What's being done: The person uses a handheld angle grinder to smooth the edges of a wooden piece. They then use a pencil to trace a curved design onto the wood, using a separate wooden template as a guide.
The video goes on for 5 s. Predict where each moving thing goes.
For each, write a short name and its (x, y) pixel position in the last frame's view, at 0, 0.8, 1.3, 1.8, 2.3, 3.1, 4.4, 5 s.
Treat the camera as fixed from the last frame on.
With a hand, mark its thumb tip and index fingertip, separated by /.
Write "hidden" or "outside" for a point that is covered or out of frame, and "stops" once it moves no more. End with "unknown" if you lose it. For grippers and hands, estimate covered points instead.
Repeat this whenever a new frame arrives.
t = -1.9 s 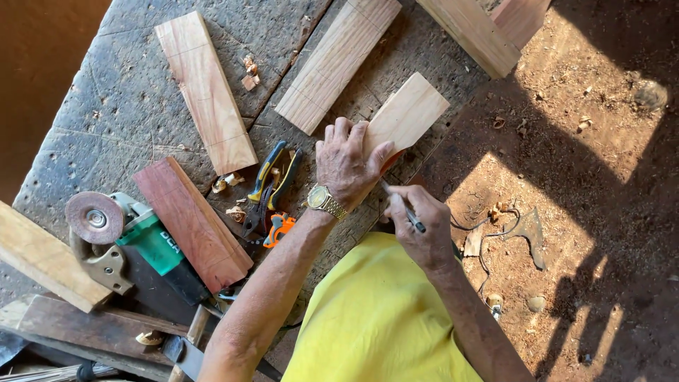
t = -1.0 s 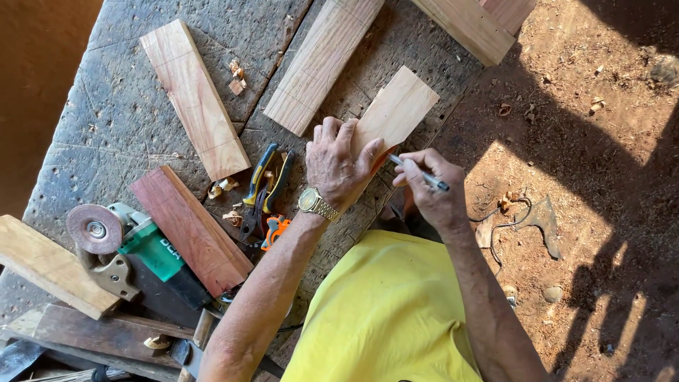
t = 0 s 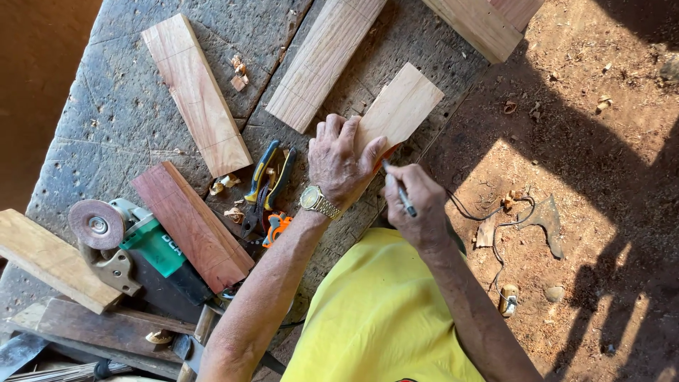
pen-like marking pencil: (400, 190) (506, 197) (510, 179) (513, 164) (513, 171) (365, 21) (444, 119) (448, 88)
pale wooden template with curved edge: (386, 121) (381, 126) (407, 117) (315, 49) (322, 57) (342, 56) (409, 145) (401, 131)
orange wooden board: (387, 154) (387, 154) (387, 154) (387, 154) (389, 141) (224, 243) stops
pale plank with pink grain streak: (196, 95) (196, 95) (196, 95) (196, 95) (196, 95) (221, 107) (389, 129) (421, 150)
left hand: (383, 140)/(361, 122) (390, 143)/(355, 120) (387, 174)/(361, 135) (323, 112)/(287, 84) (391, 173)/(361, 135) (278, 134)/(224, 137) (393, 191)/(374, 151) (379, 187)/(351, 154)
right hand: (395, 174)/(390, 170) (510, 183)/(496, 178) (512, 147)/(502, 136) (483, 150)/(491, 140) (481, 156)/(490, 144) (370, 60)/(316, 45) (442, 144)/(421, 110) (474, 102)/(423, 77)

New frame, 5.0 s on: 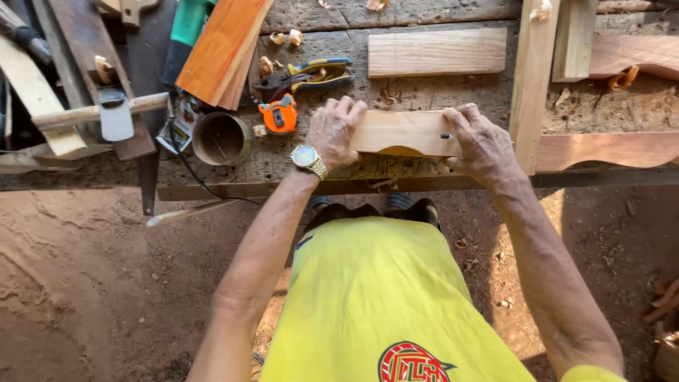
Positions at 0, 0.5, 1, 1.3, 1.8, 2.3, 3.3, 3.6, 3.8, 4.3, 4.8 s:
pen-like marking pencil: (450, 136) (452, 135) (458, 133) (461, 135) (462, 133) (465, 128) (466, 128) (461, 128) stops
left hand: (350, 152)/(361, 110) (333, 143)/(352, 110) (334, 143)/(354, 111) (337, 142)/(357, 111) (345, 142)/(362, 108) (348, 136)/(357, 114) (347, 137)/(357, 115) (346, 140)/(356, 110) stops
right hand: (451, 162)/(447, 112) (449, 158)/(454, 120) (447, 156)/(452, 115) (452, 158)/(455, 116) (457, 152)/(457, 109) (461, 151)/(458, 108) (460, 152)/(457, 111) (457, 150)/(455, 110) (456, 150)/(455, 111) (458, 154)/(456, 111) (458, 156)/(456, 115)

